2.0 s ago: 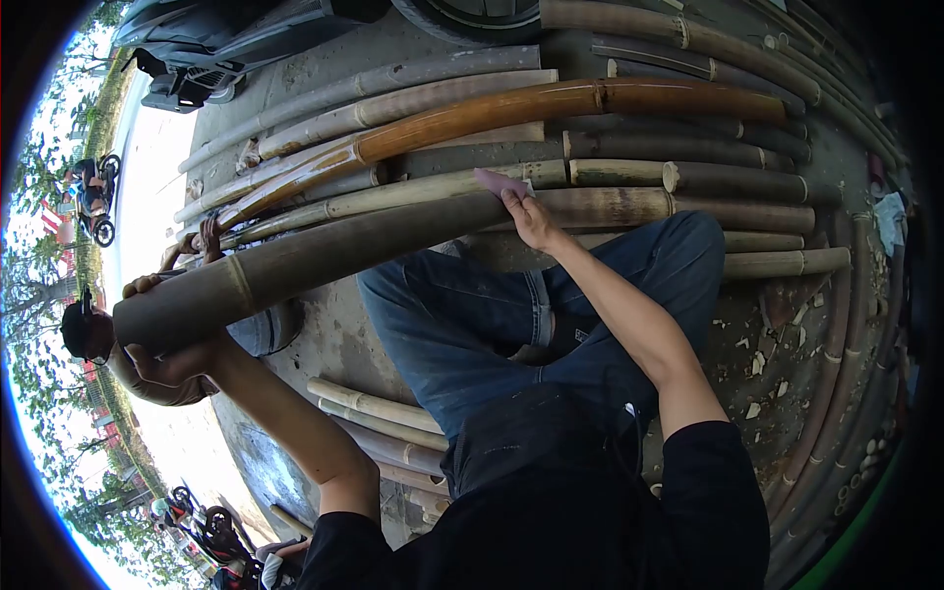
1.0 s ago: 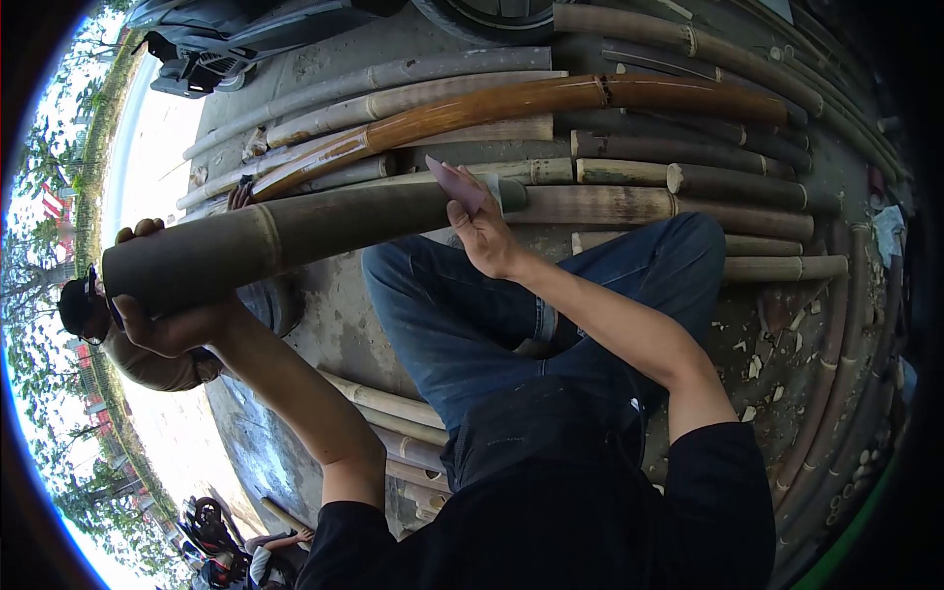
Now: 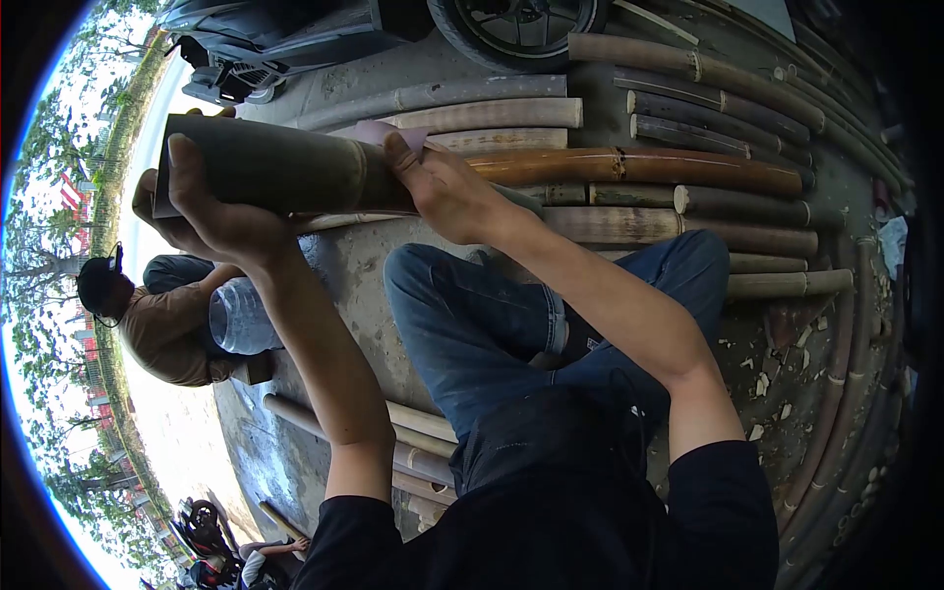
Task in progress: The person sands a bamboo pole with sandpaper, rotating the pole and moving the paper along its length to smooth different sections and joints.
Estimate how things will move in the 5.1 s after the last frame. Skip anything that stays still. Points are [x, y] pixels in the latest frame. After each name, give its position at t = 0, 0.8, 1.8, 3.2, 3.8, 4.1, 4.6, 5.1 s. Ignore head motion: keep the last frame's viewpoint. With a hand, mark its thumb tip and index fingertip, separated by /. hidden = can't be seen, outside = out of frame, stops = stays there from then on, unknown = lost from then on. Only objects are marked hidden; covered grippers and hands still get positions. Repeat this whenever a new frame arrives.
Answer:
dark gray-green bamboo pole: [332, 174] [379, 174] [361, 182] [319, 261] [290, 257] [285, 237] [279, 232] [287, 221]
pink sandpaper sheet: [386, 136] [394, 104] [435, 163] [379, 237] [335, 243] [329, 224] [329, 214] [338, 203]
left hand: [157, 154]/[179, 118] [193, 171]/[192, 35] [169, 182]/[186, 130] [150, 301]/[152, 230] [152, 298]/[154, 226] [252, 444]/[169, 374] unknown
right hand: [373, 138]/[371, 187] [451, 44]/[394, 111] [398, 211]/[398, 139] [347, 302]/[345, 204] [324, 294]/[308, 191] [320, 269]/[296, 179] [314, 267]/[291, 184] [319, 254]/[302, 174]

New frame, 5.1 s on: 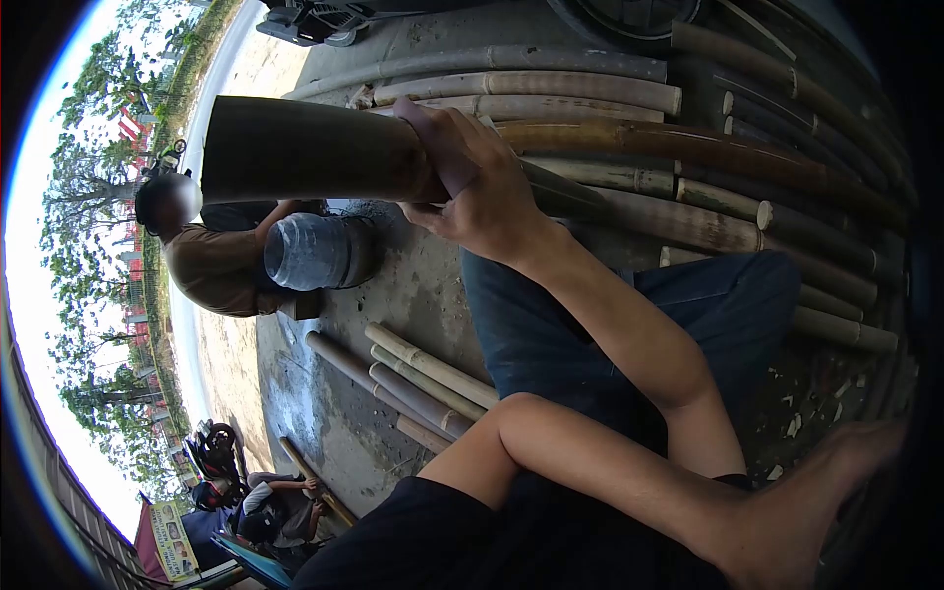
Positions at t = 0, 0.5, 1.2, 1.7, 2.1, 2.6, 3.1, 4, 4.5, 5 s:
dark gray-green bamboo pole: [376, 156] [394, 156] [416, 197] [425, 193] [417, 211] [422, 204] [428, 195] [424, 200] [427, 203] [436, 199]
pink sandpaper sheet: [438, 146] [456, 140] [530, 181] [604, 192] [590, 200] [590, 196] [603, 201] [595, 184] [593, 188] [578, 189]
right hand: [406, 198]/[403, 107] [425, 195]/[432, 96] [476, 256]/[483, 161] [573, 229]/[568, 170] [560, 243]/[558, 182] [556, 237]/[554, 176] [563, 225]/[568, 171] [565, 223]/[569, 175] [566, 227]/[566, 173] [547, 225]/[546, 168]

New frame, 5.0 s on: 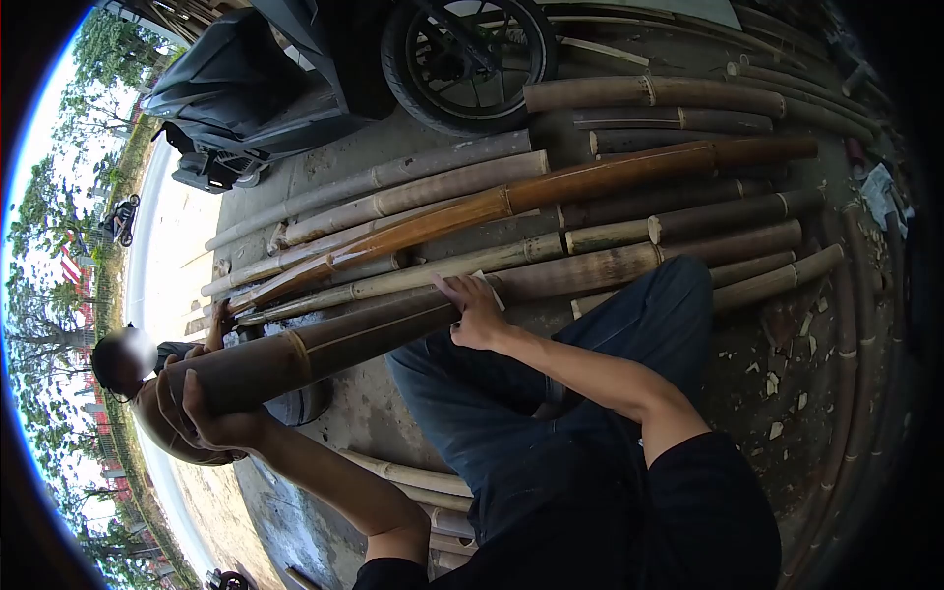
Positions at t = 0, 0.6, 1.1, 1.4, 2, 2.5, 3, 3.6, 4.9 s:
dark gray-green bamboo pole: [342, 342] [321, 284] [310, 265] [312, 241] [320, 227] [313, 280] [334, 256] [320, 262] [313, 307]
pink sandpaper sheet: [469, 286] [356, 249] [336, 229] [397, 227] [376, 188] [430, 249] [424, 252] [473, 266] [435, 273]
left hand: [187, 381]/[171, 355] [207, 228]/[165, 229] [197, 188]/[175, 201] [230, 136]/[190, 159] [251, 108]/[208, 129] [194, 265]/[187, 141] [195, 194]/[190, 200] [184, 212]/[185, 197] [157, 324]/[168, 298]
right hand: [453, 327]/[435, 278] [359, 308]/[329, 232] [347, 303]/[311, 212] [376, 286]/[360, 198] [333, 265]/[325, 164] [410, 303]/[385, 243] [401, 280]/[400, 229] [458, 310]/[451, 251] [432, 319]/[418, 268]

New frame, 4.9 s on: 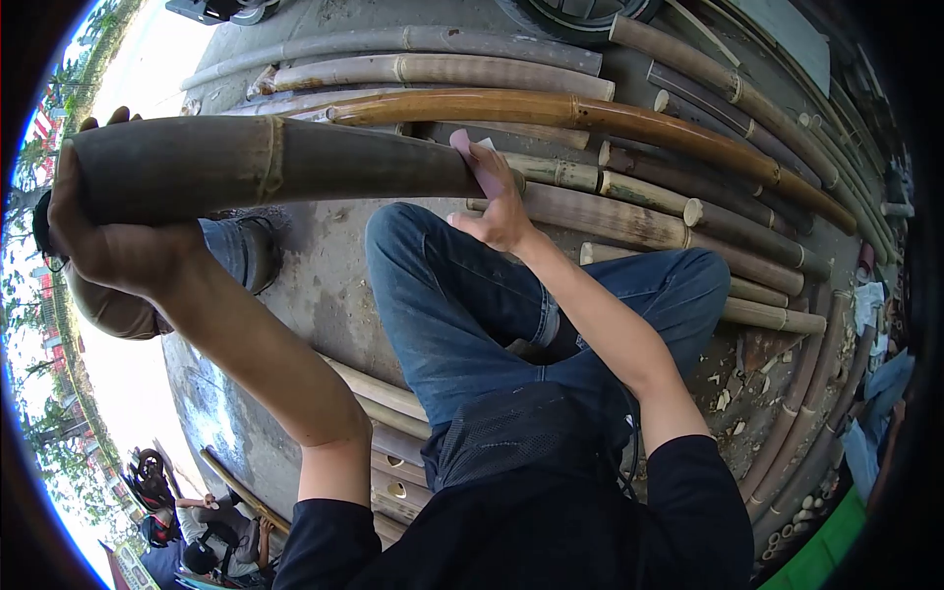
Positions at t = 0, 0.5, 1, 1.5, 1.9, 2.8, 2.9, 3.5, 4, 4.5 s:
dark gray-green bamboo pole: [317, 161] [321, 156] [324, 163] [325, 167] [318, 172] [326, 160] [331, 158] [374, 99] [435, 71] [414, 39]
pink sandpaper sheet: [478, 162] [510, 171] [495, 178] [509, 170] [497, 176] [494, 170] [505, 166] [458, 107] [486, 96] [439, 88]
left hand: [66, 171]/[97, 126] [70, 160]/[100, 115] [67, 167]/[99, 120] [62, 187]/[97, 127] [62, 201]/[97, 137] [59, 174]/[101, 102] [55, 167]/[88, 96] unknown
right hand: [453, 215]/[458, 148] [494, 216]/[499, 154] [479, 226]/[494, 159] [493, 217]/[503, 156] [485, 216]/[492, 156] [468, 216]/[483, 150] [480, 204]/[491, 144] [418, 184]/[437, 65] [426, 160]/[473, 43] [374, 143]/[418, 52]

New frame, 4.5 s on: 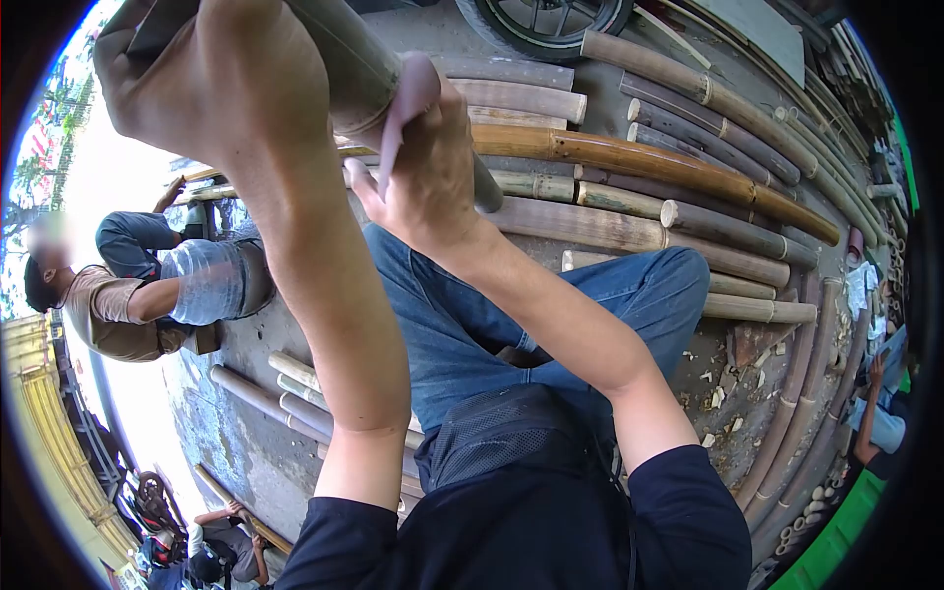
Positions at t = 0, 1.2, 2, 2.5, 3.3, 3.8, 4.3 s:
dark gray-green bamboo pole: [361, 81] [322, 118] [297, 166] [396, 184] [458, 183] [502, 173] [484, 173]
pink sandpaper sheet: [407, 111] [439, 161] [473, 181] [566, 200] [490, 182] [516, 163] [580, 195]
right hand: [356, 161]/[386, 82] [401, 203]/[423, 136] [455, 209]/[464, 156] [552, 234]/[548, 180] [490, 241]/[486, 132] [502, 221]/[506, 118] [552, 231]/[575, 166]

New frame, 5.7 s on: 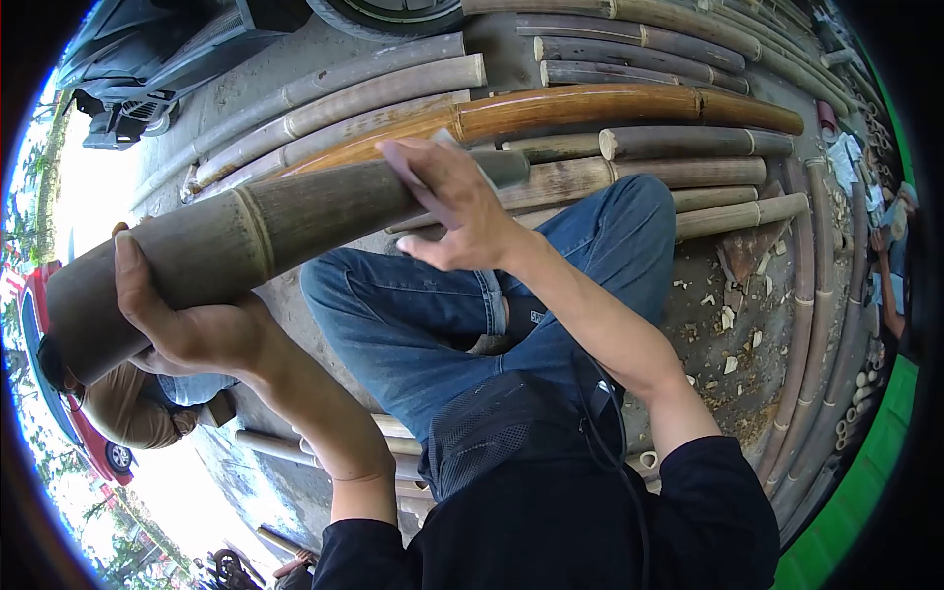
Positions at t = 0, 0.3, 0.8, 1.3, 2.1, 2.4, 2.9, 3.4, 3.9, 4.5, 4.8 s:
dark gray-green bamboo pole: [302, 215] [296, 223] [394, 175] [319, 221] [286, 261] [341, 214] [311, 245] [321, 240] [332, 245] [331, 256] [322, 262]
pink sandpaper sheet: [422, 184] [429, 182] [216, 251] [488, 162] [463, 178] [218, 315] [463, 165] [458, 163] [473, 160] [468, 166] [449, 177]
left hand: [122, 247]/[106, 249] [126, 257]/[118, 258] [156, 228]/[151, 214] [147, 303]/[147, 273] [108, 362]/[107, 310] [119, 317]/[135, 278] [137, 340]/[149, 303] [156, 324]/[167, 302] [178, 332]/[187, 321] [196, 351]/[203, 329] [198, 366]/[186, 335]
right hand: [411, 238]/[386, 145] [419, 224]/[399, 148] [265, 287]/[179, 190] [480, 194]/[471, 138] [453, 215]/[444, 158] [243, 335]/[160, 260] [460, 204]/[445, 150] [455, 204]/[455, 143] [470, 182]/[471, 141] [465, 187]/[469, 153] [451, 190]/[449, 156]

